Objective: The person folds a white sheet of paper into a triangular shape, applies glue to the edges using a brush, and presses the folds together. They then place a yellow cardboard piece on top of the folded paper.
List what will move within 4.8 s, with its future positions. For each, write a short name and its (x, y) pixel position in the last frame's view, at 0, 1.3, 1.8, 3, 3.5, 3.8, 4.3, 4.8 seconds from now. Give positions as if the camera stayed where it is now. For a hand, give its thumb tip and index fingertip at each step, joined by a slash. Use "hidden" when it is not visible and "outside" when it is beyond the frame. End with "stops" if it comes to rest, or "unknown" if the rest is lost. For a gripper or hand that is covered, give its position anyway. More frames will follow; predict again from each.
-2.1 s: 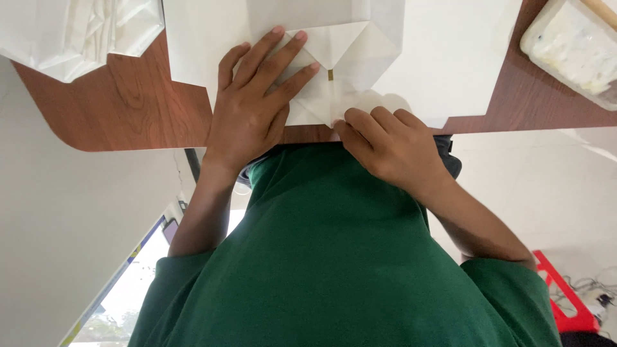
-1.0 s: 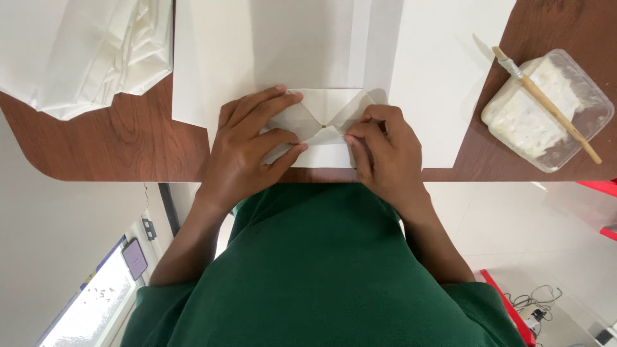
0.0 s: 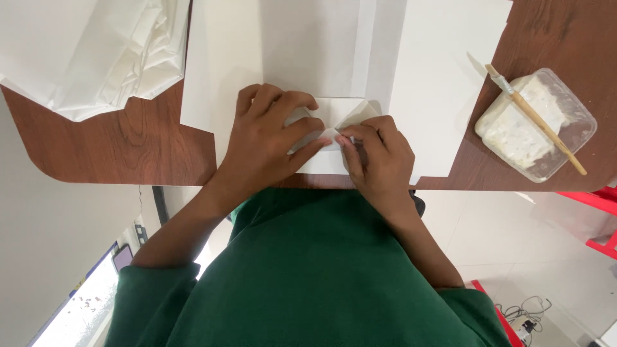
white paper bag: (328, 67) (329, 77) (329, 77) (326, 79) (329, 85) (330, 89) (327, 90) (341, 92)
left hand: (331, 134)/(318, 124) (312, 121)/(330, 121) (310, 143)/(324, 125) (303, 149)/(322, 114) (317, 152)/(316, 147) (314, 150)/(320, 147) (312, 158)/(318, 153) (337, 183)/(330, 162)
right hand: (343, 133)/(347, 131) (342, 131)/(369, 128) (328, 126)/(367, 110) (344, 122)/(354, 117) (348, 152)/(354, 149) (370, 133)/(391, 121) (380, 133)/(394, 133) (352, 157)/(330, 177)

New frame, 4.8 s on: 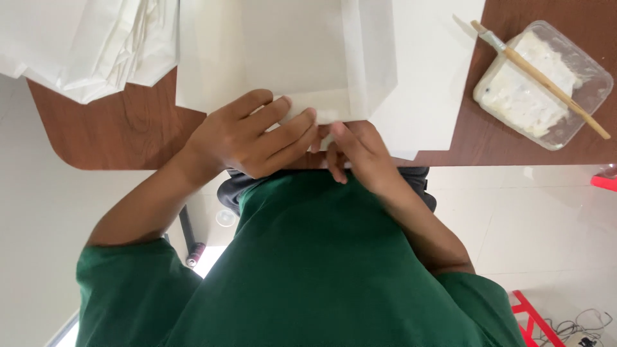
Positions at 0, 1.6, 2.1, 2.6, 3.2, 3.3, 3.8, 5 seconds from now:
white paper bag: (316, 56) (329, 128) (329, 128) (473, 147) (122, 38) (104, 35) outside (38, 36)
yellow cardboard template: hidden (344, 24) (335, 41) (322, 69) outside outside outside outside
left hand: (320, 147)/(312, 127) (349, 17)/outside unknown
right hand: (335, 123)/(318, 147) (353, 187)/(349, 221) (360, 184)/(349, 210) (425, 240)/(411, 233) (277, 106)/(275, 134) (259, 82)/(262, 117) (298, 41)/(295, 77) (343, 79)/(395, 53)

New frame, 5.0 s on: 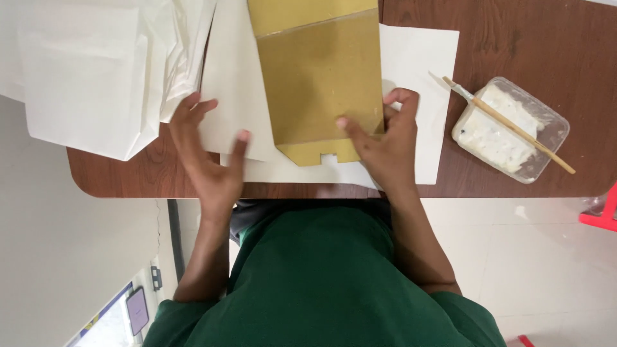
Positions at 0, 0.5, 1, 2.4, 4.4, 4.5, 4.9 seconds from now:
yellow cardboard template: (318, 48) (364, 53) (345, 53) (339, 81) (309, 78) (299, 82) (305, 83)
white paper sheet: (251, 96) (270, 105) (261, 117) stops
plastic glue tub with brush: (510, 130) (510, 130) (510, 130) (510, 130) (491, 124) (497, 123) (525, 120)
left hand: (244, 126)/(214, 103) (216, 158)/(196, 149) (228, 157)/(224, 172) (275, 172)/(308, 160) (296, 179)/(300, 162) (293, 179)/(300, 166) (270, 184)/(286, 174)
right hand: (342, 121)/(385, 101) (396, 129)/(424, 121) (377, 125)/(398, 119) outside (487, 154)/(557, 104) unknown

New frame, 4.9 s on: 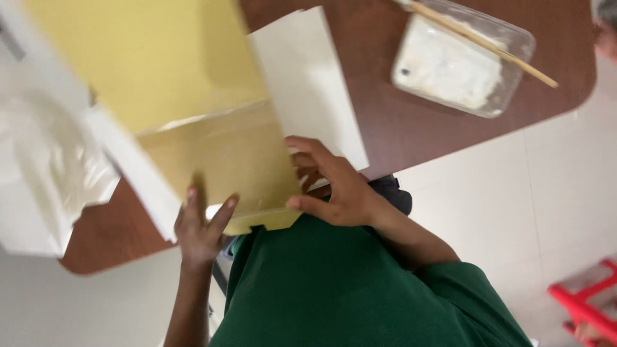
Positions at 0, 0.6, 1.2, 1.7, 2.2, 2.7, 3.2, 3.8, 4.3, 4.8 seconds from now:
yellow cardboard template: (198, 116) (282, 70) (237, 49) (228, 51) (209, 53) (216, 57) (215, 59) (214, 59) (213, 59) (216, 44)
white paper sheet: (304, 96) (304, 96) (304, 96) (252, 143) (251, 148) (254, 147) (254, 147) (252, 147) (249, 144) (282, 113)
left hand: (224, 216)/(235, 202) (180, 186)/(122, 172) (156, 181)/(119, 171) (120, 168)/(114, 173) (161, 185)/(154, 206) (163, 182)/(153, 197) (163, 183)/(151, 196) (162, 185)/(153, 200) (158, 186)/(150, 202) (215, 171)/(215, 172)
right hand: (291, 198)/(287, 138) (335, 137)/(341, 98) (303, 99)/(303, 73) (289, 118)/(300, 70) (267, 115)/(271, 89) (270, 164)/(262, 147) (276, 165)/(264, 148) (275, 164)/(263, 148) (276, 165)/(263, 149) (273, 166)/(260, 137)

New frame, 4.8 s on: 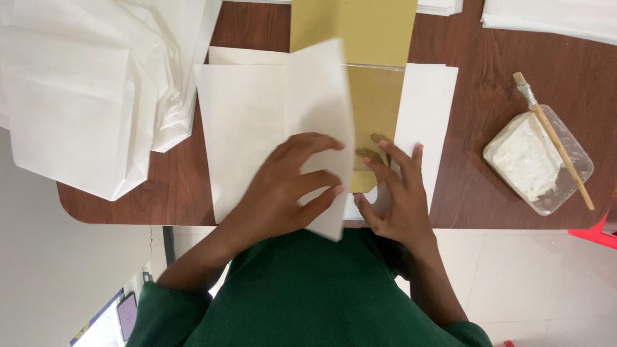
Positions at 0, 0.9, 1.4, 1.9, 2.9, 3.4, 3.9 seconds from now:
yellow cardboard template: (366, 66) (359, 53) (355, 50) (342, 46) (341, 53) (340, 51) (344, 56)
white paper sheet: (320, 125) (333, 150) (332, 149) (328, 147) (331, 150) (330, 152) (327, 154)
left hand: (335, 186)/(335, 186) (334, 185)/(350, 119) (341, 182)/(353, 114) (333, 186)/(348, 113) (333, 188)/(352, 119) (327, 195)/(351, 123) (324, 198)/(348, 123)
right hand: (356, 191)/(362, 162) (365, 190)/(359, 165) (393, 164)/(387, 138) outside/(376, 9) (403, 63)/(409, 79) (445, 20)/(452, 43) (469, 4)/(476, 34)

